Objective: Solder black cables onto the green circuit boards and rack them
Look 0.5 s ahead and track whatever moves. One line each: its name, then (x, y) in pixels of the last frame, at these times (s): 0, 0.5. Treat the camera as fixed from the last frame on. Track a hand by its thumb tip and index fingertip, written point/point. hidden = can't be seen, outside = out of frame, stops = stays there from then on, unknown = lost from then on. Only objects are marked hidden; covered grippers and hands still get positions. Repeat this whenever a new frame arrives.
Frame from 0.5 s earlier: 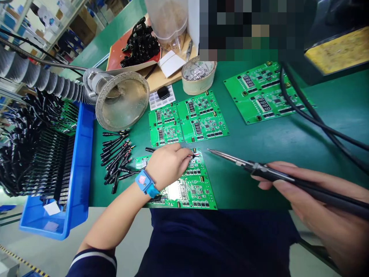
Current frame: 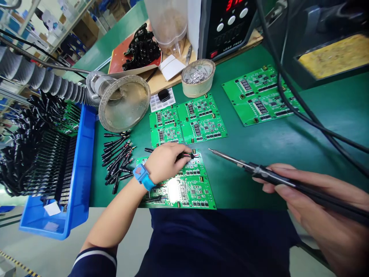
black-handled soldering iron: (280, 180) (285, 210)
left hand: (190, 159)/(192, 153) (193, 179)/(202, 169)
right hand: (269, 186)/(276, 169) (289, 217)/(282, 203)

